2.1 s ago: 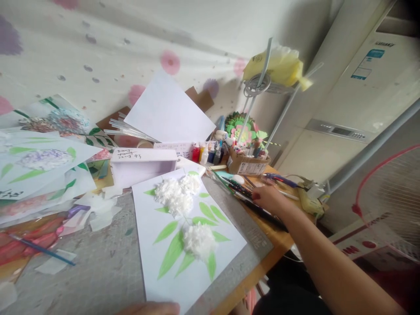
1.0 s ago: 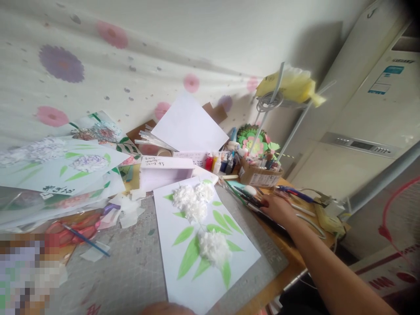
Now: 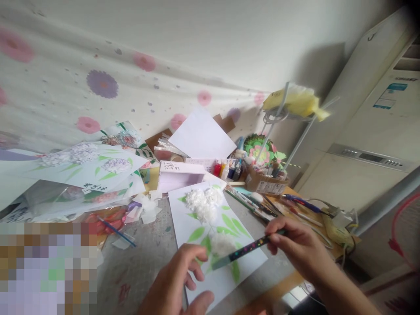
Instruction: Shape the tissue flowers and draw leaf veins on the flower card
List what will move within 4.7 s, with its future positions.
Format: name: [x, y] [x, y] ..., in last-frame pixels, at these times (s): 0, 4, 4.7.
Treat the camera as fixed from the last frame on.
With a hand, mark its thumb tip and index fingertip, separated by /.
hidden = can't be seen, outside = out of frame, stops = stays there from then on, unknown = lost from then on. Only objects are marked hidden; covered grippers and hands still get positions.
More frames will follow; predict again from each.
dark green patterned brush pen: [251, 247] [257, 274] [274, 241]
translucent teal pen cap: [220, 262] [215, 306] [214, 299]
left hand: [204, 289]/[207, 257] outside [216, 302]/outside
right hand: [270, 233]/[270, 234] [222, 282]/[225, 294] [259, 234]/[264, 246]

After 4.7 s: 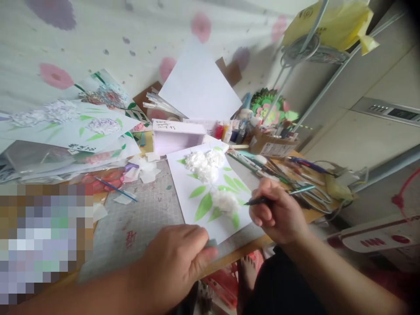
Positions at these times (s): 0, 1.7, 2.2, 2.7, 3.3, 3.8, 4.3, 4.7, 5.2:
white card with tissue flowers and green leaves: [210, 188] [213, 205] [198, 199] [197, 198] stops
dark green patterned brush pen: [279, 195] [261, 186] [263, 191] [244, 204] [247, 206] [253, 215] stops
right hand: [263, 189]/[266, 200] [242, 186]/[246, 187] [241, 182]/[229, 183] [217, 203]/[222, 205] [221, 206]/[224, 210] [226, 219]/[229, 223] [229, 217]/[232, 222] [228, 214]/[230, 218] [227, 216]/[229, 220]

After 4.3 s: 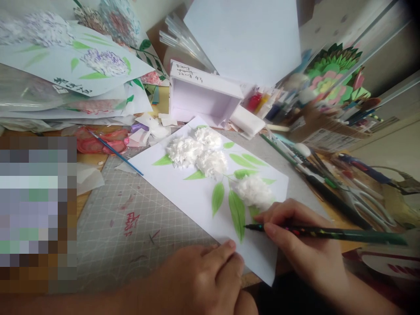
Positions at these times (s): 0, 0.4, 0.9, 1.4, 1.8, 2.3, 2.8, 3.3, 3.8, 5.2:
dark green patterned brush pen: [322, 233] [320, 229] [319, 232] [313, 223] [316, 220] [315, 226] [306, 213] [302, 209] [311, 211] [306, 224]
left hand: [228, 274]/[253, 267] [230, 278]/[244, 287] [227, 279]/[240, 287] [231, 276]/[248, 275] [228, 277]/[252, 270] [230, 278]/[247, 276] [231, 275]/[251, 267] [233, 282]/[246, 275] [234, 300]/[240, 267] [250, 298]/[236, 261]
right hand: [267, 222]/[273, 232] [266, 217]/[268, 224] [263, 220]/[267, 227] [262, 213]/[266, 220] [266, 211]/[270, 220] [265, 220]/[270, 229] [259, 205]/[263, 212] [255, 201]/[258, 204] [259, 201]/[262, 207] [256, 216]/[259, 222]

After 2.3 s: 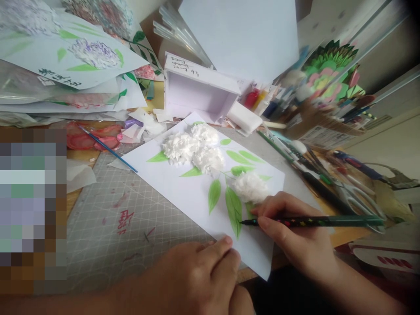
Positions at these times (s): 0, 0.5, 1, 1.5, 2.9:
dark green patterned brush pen: [310, 221] [301, 208] [297, 205] [307, 207] [301, 219]
left hand: [225, 274]/[243, 272] [226, 272]/[247, 263] [228, 278]/[242, 271] [229, 296]/[236, 263] [245, 294]/[232, 257]
right hand: [262, 216]/[266, 225] [255, 202]/[259, 208] [251, 197]/[255, 201] [255, 197]/[258, 204] [253, 212]/[255, 218]

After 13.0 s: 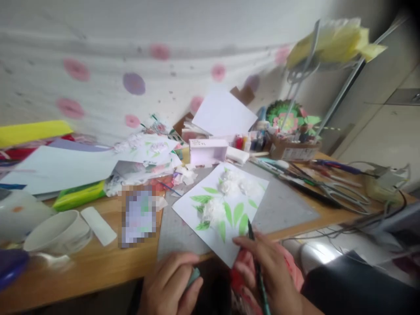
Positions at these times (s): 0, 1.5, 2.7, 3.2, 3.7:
dark green patterned brush pen: [258, 267] [259, 230] [257, 223] [255, 221] [255, 226]
translucent teal pen cap: [194, 276] [209, 277] stops
left hand: [192, 277]/[202, 272] [207, 275]/[206, 274] stops
right hand: [240, 261]/[238, 243] [236, 228]/[241, 236] [235, 220]/[239, 228] [234, 218]/[238, 226] [231, 221]/[235, 229]

